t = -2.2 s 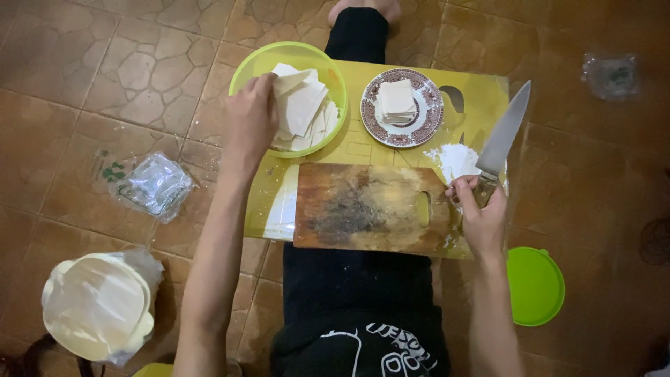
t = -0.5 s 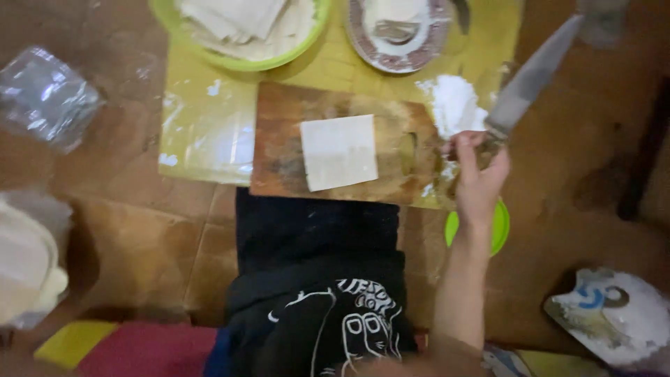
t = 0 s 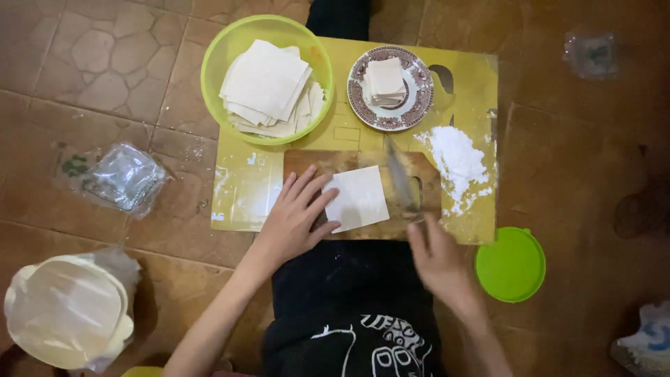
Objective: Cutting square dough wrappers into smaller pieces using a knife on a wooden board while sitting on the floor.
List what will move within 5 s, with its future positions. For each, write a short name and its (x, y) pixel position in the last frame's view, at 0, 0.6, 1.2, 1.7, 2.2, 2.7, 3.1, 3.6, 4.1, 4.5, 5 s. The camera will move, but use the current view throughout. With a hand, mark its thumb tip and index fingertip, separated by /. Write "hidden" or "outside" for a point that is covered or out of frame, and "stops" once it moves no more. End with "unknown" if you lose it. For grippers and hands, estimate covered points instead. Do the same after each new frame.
kitchen knife with wooden handle: (405, 192) (362, 218) (359, 214) (357, 214) (360, 224) (377, 261) (381, 173) (346, 155) (377, 131) (408, 119) (361, 135)
square white dough wrapper: (354, 199) (349, 197) (345, 196) (346, 196) (346, 197) (347, 197) (347, 198) (349, 199) (352, 199) (335, 199) (341, 193)
left hand: (337, 223)/(335, 193) (343, 225)/(332, 187) (340, 224)/(333, 187) (341, 225)/(333, 186) (341, 224)/(333, 185) (340, 224)/(332, 184) (346, 220)/(324, 172) (343, 222)/(327, 175) (338, 193)/(336, 178) (329, 184)/(331, 164) (326, 185)/(334, 163)
right hand: (412, 224)/(405, 221) (368, 256)/(369, 217) (364, 255)/(361, 214) (367, 260)/(360, 212) (371, 273)/(363, 224) (395, 308)/(388, 260) (366, 212)/(382, 192) (354, 200)/(367, 180) (364, 186)/(382, 172) (384, 180)/(401, 165) (346, 184)/(362, 175)

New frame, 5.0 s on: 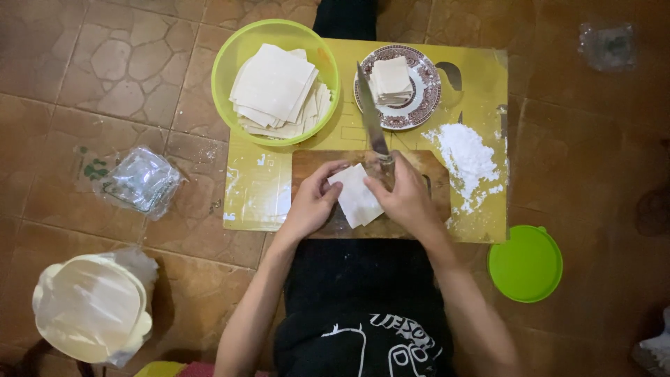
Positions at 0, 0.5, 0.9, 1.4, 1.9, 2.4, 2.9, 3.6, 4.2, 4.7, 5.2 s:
kitchen knife with wooden handle: (377, 136) (365, 164) (360, 172) (394, 167) (389, 214) (383, 211) (379, 209) (382, 220) (428, 210) (422, 184) (420, 182)
square white dough wrapper: (356, 195) (347, 193) (350, 191) (370, 189) (369, 189) (369, 189) (370, 190) stops
left hand: (340, 186)/(349, 164) (329, 181)/(343, 161) (331, 191)/(342, 163) (356, 218)/(351, 168) (356, 210)/(354, 184) (359, 207)/(355, 186) (359, 208)/(355, 187) (358, 207)/(354, 186) (365, 206)/(352, 176) (363, 210)/(346, 184) (359, 204)/(351, 188)
right hand: (361, 186)/(377, 176) (343, 218)/(370, 195) (355, 212)/(365, 182) (389, 206)/(398, 186) (391, 250)/(398, 211) (389, 252)/(386, 212) (391, 264)/(379, 213) (403, 281)/(385, 230) (429, 240)/(433, 198) (424, 223)/(413, 194) (382, 198)/(382, 176)

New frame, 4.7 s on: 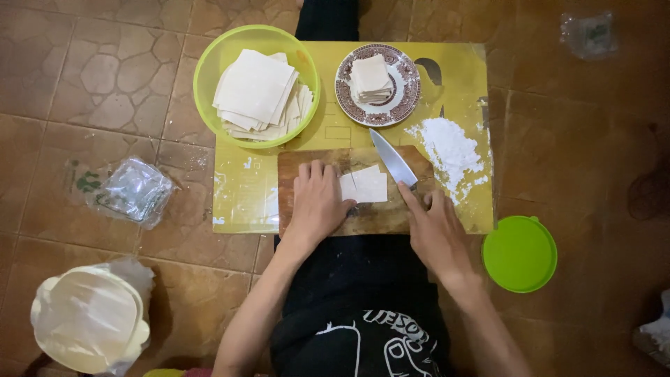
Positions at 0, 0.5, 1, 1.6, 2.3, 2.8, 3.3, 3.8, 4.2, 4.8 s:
square white dough wrapper: (361, 186) (361, 188) (356, 190) (343, 192) (334, 179) (331, 183) (333, 188) (335, 188) (340, 188) (376, 73)
left hand: (352, 206)/(334, 181) (348, 201)/(339, 185) (344, 196)/(342, 186) (329, 195)/(327, 172) (320, 193)/(318, 162) (319, 196)/(315, 163) (325, 196)/(325, 168) (329, 192)/(327, 173) (335, 187)/(324, 156) (327, 178)/(315, 151)
right hand: (411, 215)/(399, 187) (369, 193)/(368, 172) (367, 196)/(357, 172) (367, 197)/(369, 173) (344, 177)/(346, 156) (342, 182)/(349, 166) (335, 204)/(338, 191) (341, 199)/(340, 183) (346, 190)/(346, 174) (386, 76)/(388, 62)

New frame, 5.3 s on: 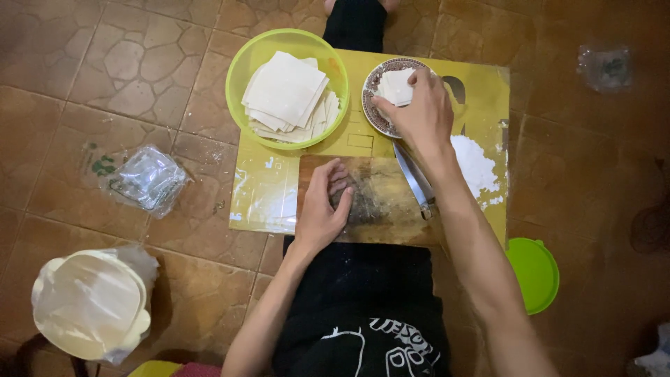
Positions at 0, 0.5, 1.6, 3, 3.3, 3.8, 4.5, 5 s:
kitchen knife with wooden handle: (421, 192) hidden (426, 197) (424, 198) (424, 199) (427, 201) (402, 214) (404, 207)
square white dough wrapper: (285, 88) (285, 88) (291, 86) (375, 202) (367, 205) stops
left hand: (350, 187)/(340, 161) (348, 190)/(340, 162) (281, 100)/(292, 61) (347, 174)/(353, 163) (353, 205)/(353, 174) (353, 209)/(350, 187) (358, 231)/(350, 191) (360, 233)/(360, 205)
right hand: (377, 97)/(411, 85) (380, 98)/(407, 82) (426, 232)/(437, 207) (426, 234)/(433, 212) (429, 234)/(433, 212) (430, 234)/(436, 213) (414, 242)/(412, 218) (418, 238)/(415, 213)

